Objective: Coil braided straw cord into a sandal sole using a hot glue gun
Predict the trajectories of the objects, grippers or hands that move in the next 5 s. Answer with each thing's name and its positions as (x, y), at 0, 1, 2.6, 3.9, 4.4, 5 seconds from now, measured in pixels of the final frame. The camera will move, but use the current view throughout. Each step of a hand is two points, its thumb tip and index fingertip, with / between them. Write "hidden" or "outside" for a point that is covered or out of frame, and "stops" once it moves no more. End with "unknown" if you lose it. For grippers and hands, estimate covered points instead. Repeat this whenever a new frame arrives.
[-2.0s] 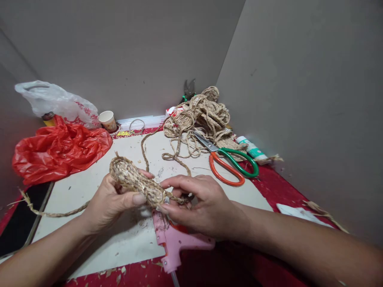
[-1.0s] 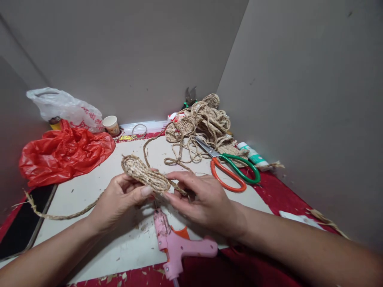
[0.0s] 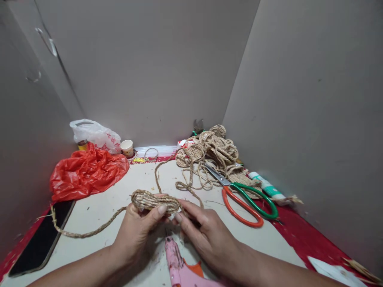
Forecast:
coiled braided straw sole: (156, 203) (168, 229) (153, 216) (170, 226) (168, 228) (164, 229)
pink hot glue gun: (183, 273) (183, 273) hidden (236, 245) stops
left hand: (166, 206)/(168, 207) (177, 235)/(177, 214) (163, 201)/(158, 200) (178, 222)/(174, 219) (176, 217)/(173, 215) (173, 212)/(169, 211)
right hand: (177, 217)/(168, 213) (187, 235)/(190, 238) unknown

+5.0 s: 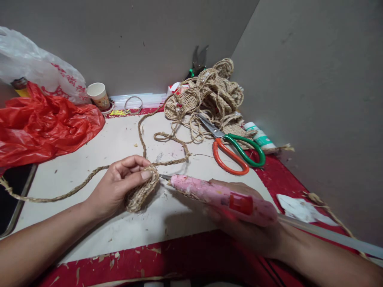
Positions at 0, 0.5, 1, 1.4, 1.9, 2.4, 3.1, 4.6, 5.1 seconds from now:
coiled braided straw sole: (142, 191) (142, 191) (141, 191) (141, 191) (141, 191) (141, 191) (122, 179) (81, 186) (92, 180)
pink hot glue gun: (226, 199) (225, 201) (223, 203) (221, 205) (218, 208) (214, 212) (181, 221) (173, 247) (173, 247)
left hand: (154, 173)/(150, 170) (152, 171)/(150, 169) (152, 170)/(150, 169) (151, 170)/(150, 170) (152, 171)/(150, 171) (152, 171)/(150, 170) (131, 158)/(127, 155) (83, 150)/(91, 142) (92, 146)/(94, 144)
right hand: (201, 208)/(179, 195) (200, 208)/(183, 201) (197, 212)/(179, 200) (199, 210)/(206, 220) (198, 217)/(204, 224) (197, 220)/(213, 230) (194, 227)/(194, 222) (119, 161)/(107, 160) (120, 171)/(105, 165)

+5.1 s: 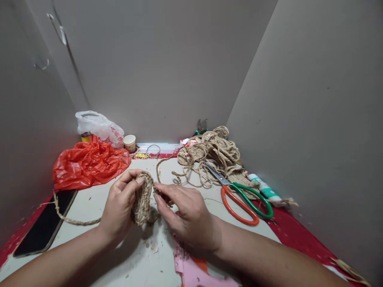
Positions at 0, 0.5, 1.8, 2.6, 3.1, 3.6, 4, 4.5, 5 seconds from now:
coiled braided straw sole: (142, 199) (145, 198) (145, 195) (140, 203) (145, 196) (146, 198) (145, 199) (149, 191) (149, 192)
left hand: (145, 179)/(144, 178) (146, 178)/(142, 177) (137, 165)/(135, 177) (138, 181)/(134, 196) (143, 187)/(145, 183) (146, 189)/(149, 185) (146, 189)/(148, 185) (147, 187)/(150, 183) (151, 192)/(152, 185)
right hand: (159, 196)/(152, 191) (156, 202)/(151, 183) (157, 198)/(146, 177) (154, 207)/(140, 190) (155, 202)/(146, 181) (161, 205)/(148, 184) (159, 209)/(147, 185) (158, 203)/(150, 176) (157, 201)/(150, 177)

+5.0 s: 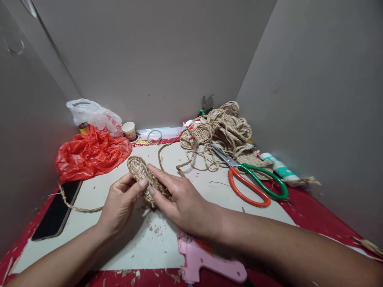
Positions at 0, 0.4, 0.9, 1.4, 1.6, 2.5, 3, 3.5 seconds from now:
coiled braided straw sole: (145, 180) (143, 183) (143, 181) (146, 186) (152, 192) (159, 197) stops
pink hot glue gun: (197, 258) (197, 258) (190, 249) (204, 229) (214, 214) (206, 211) (205, 209) (205, 213)
left hand: (147, 181)/(149, 173) (147, 178)/(148, 175) (147, 179)/(148, 178) (151, 185)/(151, 188) (157, 191)/(161, 189) (160, 193)/(164, 184) (162, 194)/(167, 188) (160, 194)/(164, 191)
right hand: (153, 189)/(145, 165) (152, 192)/(149, 167) (210, 266)/(192, 242) unknown

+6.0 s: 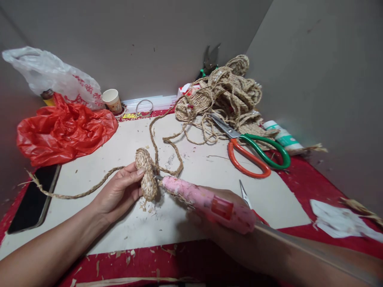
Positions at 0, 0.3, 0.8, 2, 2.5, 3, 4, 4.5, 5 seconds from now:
coiled braided straw sole: (147, 175) (148, 175) (146, 174) (143, 171) (142, 170) (142, 170) (139, 168) (132, 171) (129, 168)
pink hot glue gun: (209, 205) (209, 204) (210, 206) (212, 212) (211, 214) (211, 217) (196, 230) (176, 226) (181, 243)
left hand: (148, 173)/(153, 166) (148, 173)/(153, 167) (147, 172)/(152, 166) (144, 169)/(147, 162) (142, 169)/(146, 162) (143, 168)/(144, 163) (141, 166)/(142, 161) (134, 169)/(136, 162) (131, 167)/(133, 156)
right hand: (184, 214)/(168, 196) (184, 212)/(170, 200) (185, 212)/(165, 189) (186, 219)/(163, 195) (187, 224)/(162, 196) (187, 225)/(166, 213) (182, 243)/(209, 246) (194, 237)/(193, 225) (158, 165)/(144, 151)

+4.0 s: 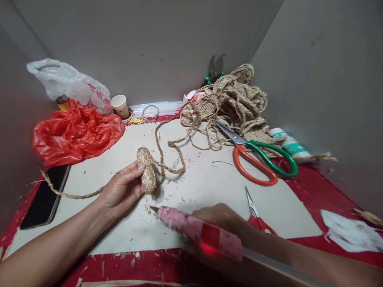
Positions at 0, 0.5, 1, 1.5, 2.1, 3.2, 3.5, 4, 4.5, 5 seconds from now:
coiled braided straw sole: (147, 171) (140, 173) (137, 170) (141, 170) (145, 176) (146, 175) (146, 173) (146, 179) (142, 182) (142, 181)
pink hot glue gun: (202, 233) (182, 229) (187, 244) stops
left hand: (149, 169)/(150, 164) (143, 171)/(144, 165) (140, 169)/(142, 159) (143, 172)/(144, 162) (149, 175)/(150, 166) (149, 172)/(150, 166) (149, 171)/(148, 165) (150, 192)/(152, 165) (149, 198)/(148, 168) (149, 200)/(148, 166)
right hand: (188, 245)/(215, 249) (199, 242)/(198, 229) (165, 168)/(152, 154) (165, 173)/(154, 170) (164, 183)/(153, 180) (160, 184)/(150, 176) (151, 198)/(152, 173) (160, 200)/(152, 175) (161, 206)/(159, 173) (160, 207)/(157, 171)

